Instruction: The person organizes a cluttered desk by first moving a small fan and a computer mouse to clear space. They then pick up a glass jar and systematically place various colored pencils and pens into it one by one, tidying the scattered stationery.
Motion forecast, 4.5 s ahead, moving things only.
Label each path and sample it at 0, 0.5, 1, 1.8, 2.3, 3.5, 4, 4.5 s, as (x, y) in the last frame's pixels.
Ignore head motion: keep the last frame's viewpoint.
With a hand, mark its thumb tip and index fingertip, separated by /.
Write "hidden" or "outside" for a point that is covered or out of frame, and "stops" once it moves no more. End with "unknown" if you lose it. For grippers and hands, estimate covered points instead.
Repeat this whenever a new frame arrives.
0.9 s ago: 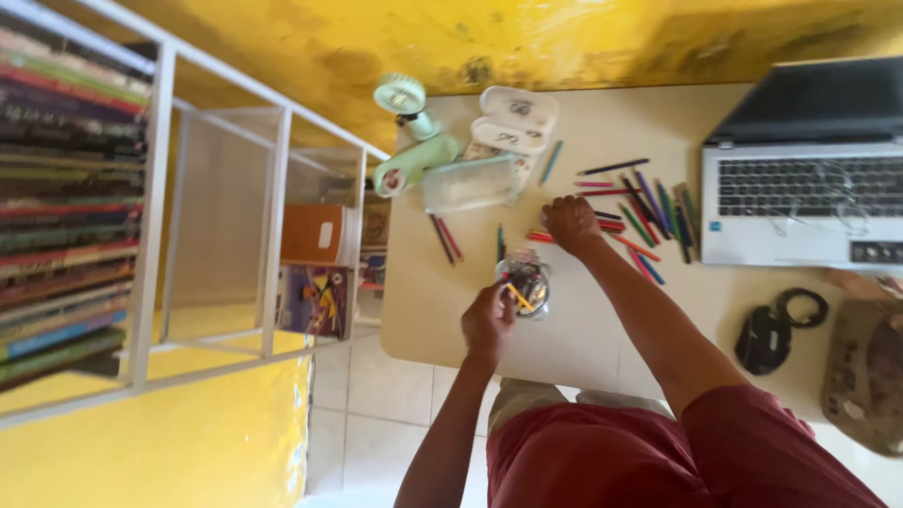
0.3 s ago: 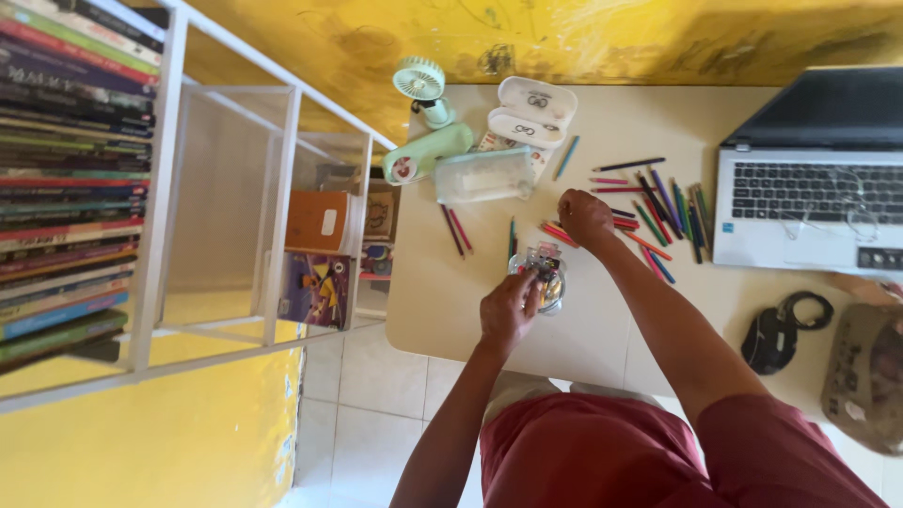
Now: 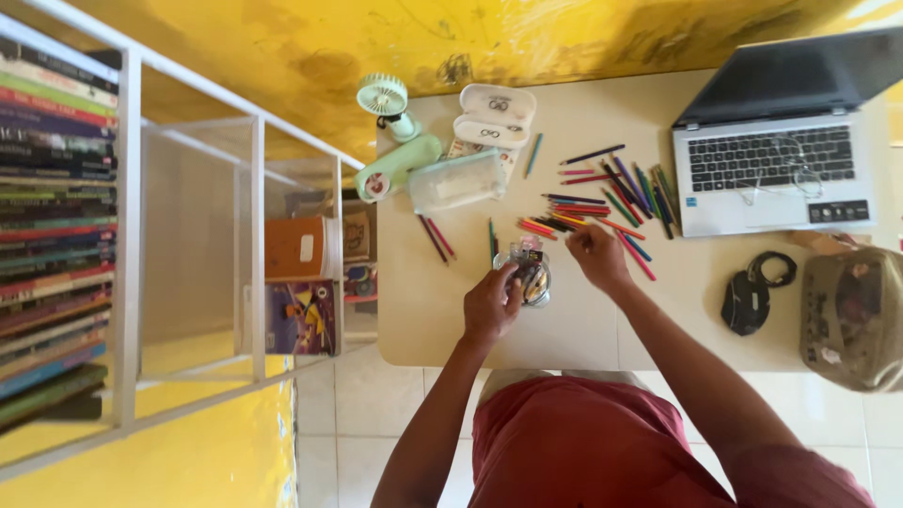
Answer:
glass jar of pens: (528, 275) (528, 275) (518, 287) (525, 292) (560, 294) (599, 155) (593, 99) (582, 102)
small pale pencil: (569, 238) (538, 306) (525, 301) hidden hidden hidden hidden hidden
left hand: (517, 282)/(514, 267) (525, 289)/(516, 283) (486, 282)/(482, 273) (512, 299)/(500, 283) (555, 315)/(531, 294) (507, 309)/(490, 291) (502, 320)/(488, 301) (501, 321)/(489, 302)
right hand: (569, 240)/(575, 240) (542, 308)/(543, 304) (527, 308)/(528, 300) (564, 297)/(563, 286) (600, 311)/(596, 283) (607, 194)/(614, 167) (602, 129)/(611, 108) (592, 126)/(601, 103)

